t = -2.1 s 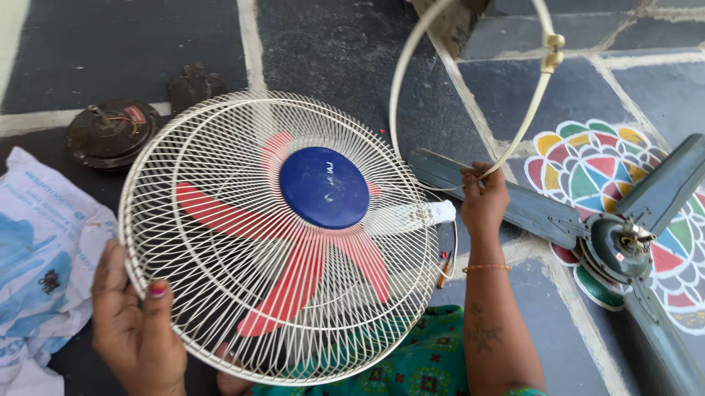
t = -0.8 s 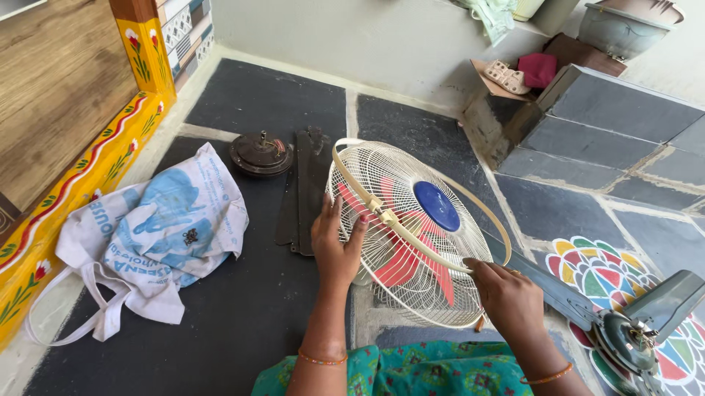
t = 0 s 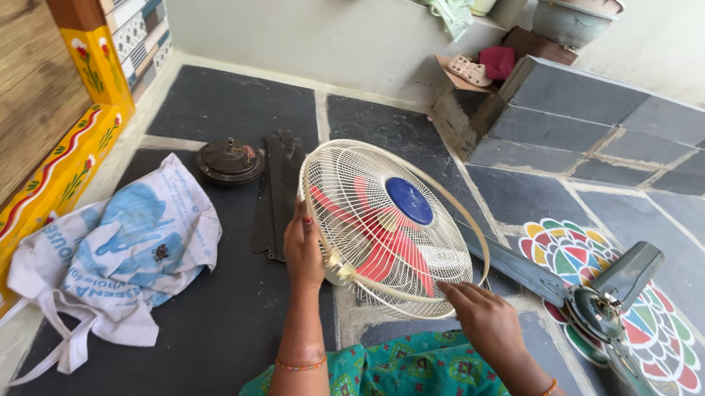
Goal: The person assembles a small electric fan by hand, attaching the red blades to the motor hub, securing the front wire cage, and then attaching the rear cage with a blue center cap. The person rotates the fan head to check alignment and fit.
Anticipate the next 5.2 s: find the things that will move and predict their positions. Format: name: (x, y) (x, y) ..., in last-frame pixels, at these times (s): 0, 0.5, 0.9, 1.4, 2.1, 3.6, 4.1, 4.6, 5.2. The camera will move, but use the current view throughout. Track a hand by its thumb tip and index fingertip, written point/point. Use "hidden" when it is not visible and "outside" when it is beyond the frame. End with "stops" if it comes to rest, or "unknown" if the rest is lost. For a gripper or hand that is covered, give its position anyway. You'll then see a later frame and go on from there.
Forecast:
white caged fan with red blades and blue cap: (387, 229) (396, 223) (393, 220) (379, 227) (379, 226) (364, 244) stops
cream plastic cage rim ring: (395, 222) (393, 225) (390, 222) (376, 229) (377, 227) (361, 246) (368, 244) stops
left hand: (307, 214)/(307, 197) (335, 214)/(314, 194) (328, 215)/(312, 196) (321, 215)/(309, 200) (322, 214)/(312, 197) (300, 157)/(283, 148) (325, 143)/(317, 146) (321, 147)/(312, 148) (322, 148)/(303, 147)
right hand: (454, 305)/(440, 282) (465, 311)/(467, 296) (487, 261)/(480, 260) (470, 252)/(458, 251) (467, 253)/(459, 252) (462, 256)/(455, 255) stops

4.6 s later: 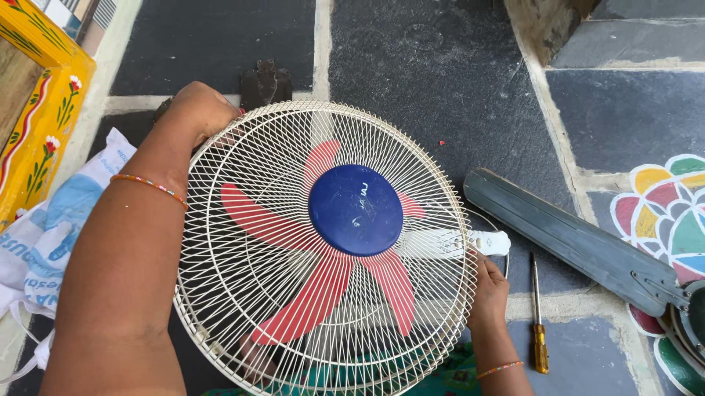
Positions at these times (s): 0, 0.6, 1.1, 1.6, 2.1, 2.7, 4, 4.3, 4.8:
left hand: (242, 114)/(234, 117) (243, 117)/(221, 117) (245, 115)/(231, 115) (242, 114)/(230, 112) (240, 115)/(229, 112) (238, 113)/(226, 112) (238, 116)/(220, 120) stops

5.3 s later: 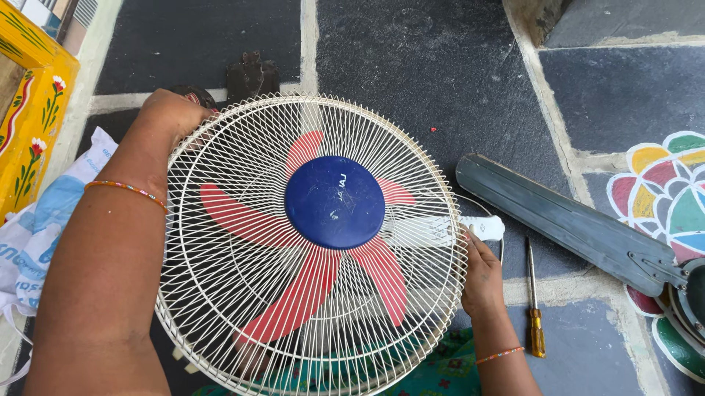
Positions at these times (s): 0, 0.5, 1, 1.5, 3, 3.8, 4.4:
white caged fan with red blades and blue cap: (311, 243) (310, 245) (312, 247) (313, 245) (331, 245) (331, 241) (328, 246)
cream plastic cage rim ring: (310, 245) (310, 245) (311, 245) (312, 243) (329, 247) stops
left hand: (217, 114)/(198, 121) (217, 114)/(195, 118) (218, 112)/(199, 110) (215, 112)/(201, 121) (165, 195)/(180, 191) (189, 182)/(172, 214) (158, 262)/(169, 245)

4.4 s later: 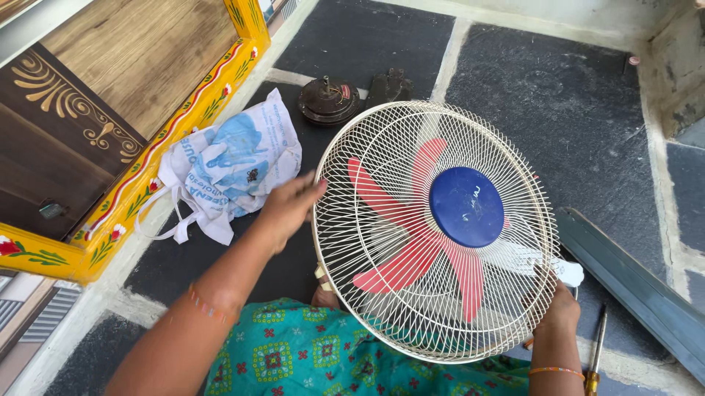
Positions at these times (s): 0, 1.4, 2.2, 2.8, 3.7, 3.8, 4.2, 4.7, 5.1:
white caged fan with red blades and blue cap: (434, 232) (441, 227) (441, 224) (438, 222) (439, 213) (439, 215) (436, 211) (431, 207) (453, 197)
cream plastic cage rim ring: (432, 233) (439, 229) (439, 227) (436, 223) (436, 215) (437, 217) (433, 213) (428, 207) (452, 195)
left hand: (324, 186)/(327, 180) (331, 252)/(325, 237) (336, 262)/(324, 223) (341, 260)/(319, 219) (354, 277)/(333, 233) (354, 277)/(330, 235) (358, 285)/(331, 236) (375, 297)/(354, 265) (420, 286)/(401, 265)
right hand: (554, 276)/(544, 272) (554, 268)/(539, 261) (553, 266)/(541, 261) (554, 267)/(543, 263) (552, 271)/(543, 263) (552, 271)/(542, 264) (555, 282)/(544, 271) (533, 298)/(527, 281) (527, 293)/(523, 280)

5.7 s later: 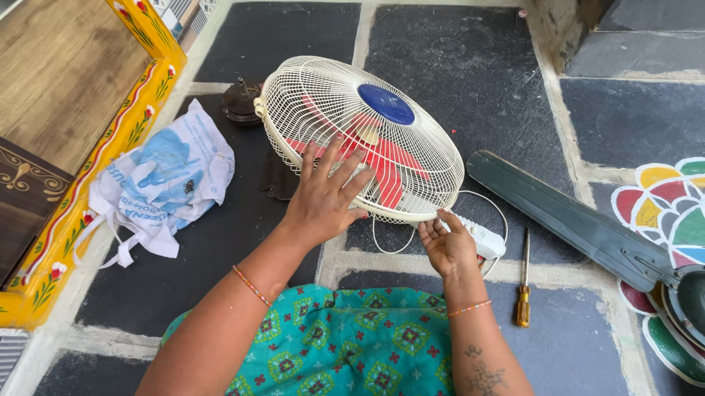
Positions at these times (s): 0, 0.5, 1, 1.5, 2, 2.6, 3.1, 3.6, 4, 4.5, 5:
left hand: (366, 218)/(372, 172) (372, 213)/(371, 161) (376, 215)/(377, 147) (375, 216)/(375, 153) (367, 229)/(382, 165) (366, 224)/(384, 170) (371, 220)/(385, 166) (373, 226)/(386, 171) (379, 229)/(388, 174) (377, 228)/(381, 169) (377, 227)/(378, 168)
right hand: (443, 211)/(439, 212) (438, 211)/(434, 210) (438, 211)/(435, 212) (437, 215)/(433, 213) (427, 222)/(449, 202) (414, 221)/(429, 212) (424, 214)/(421, 215) (424, 215)/(421, 213) (416, 218)/(420, 217) stops

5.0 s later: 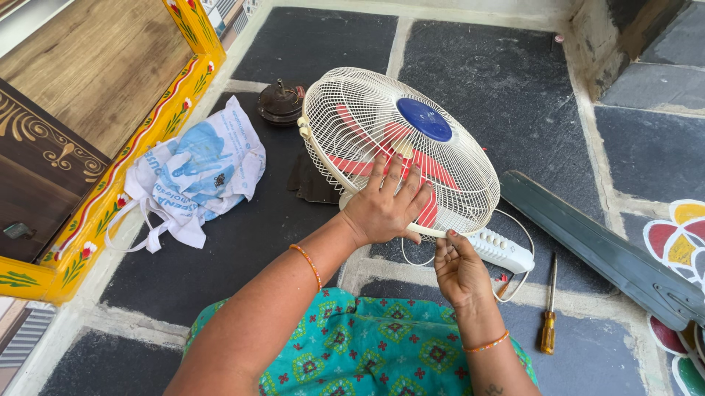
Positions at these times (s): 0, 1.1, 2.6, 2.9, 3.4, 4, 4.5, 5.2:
white caged fan with red blades and blue cap: (400, 155) (404, 163) (403, 165) (403, 167) (404, 167) (404, 167) (407, 135) (410, 125)
cream plastic cage rim ring: (399, 154) (404, 161) (404, 164) (404, 165) (405, 165) (404, 164) (411, 124) (407, 116)
left hand: (416, 240)/(425, 182) (425, 244)/(434, 188) (355, 170)/(373, 144) (357, 169)/(367, 145) (342, 176)/(369, 150) (310, 136)/(304, 127) (355, 170)/(346, 161) (456, 120)/(433, 87)
right hand: (451, 233)/(453, 232) (424, 255)/(467, 198) (417, 253)/(451, 201) (416, 253)/(449, 200) (416, 255)/(449, 202) (412, 254)/(447, 200) (421, 243)/(456, 203) (435, 237)/(457, 208)

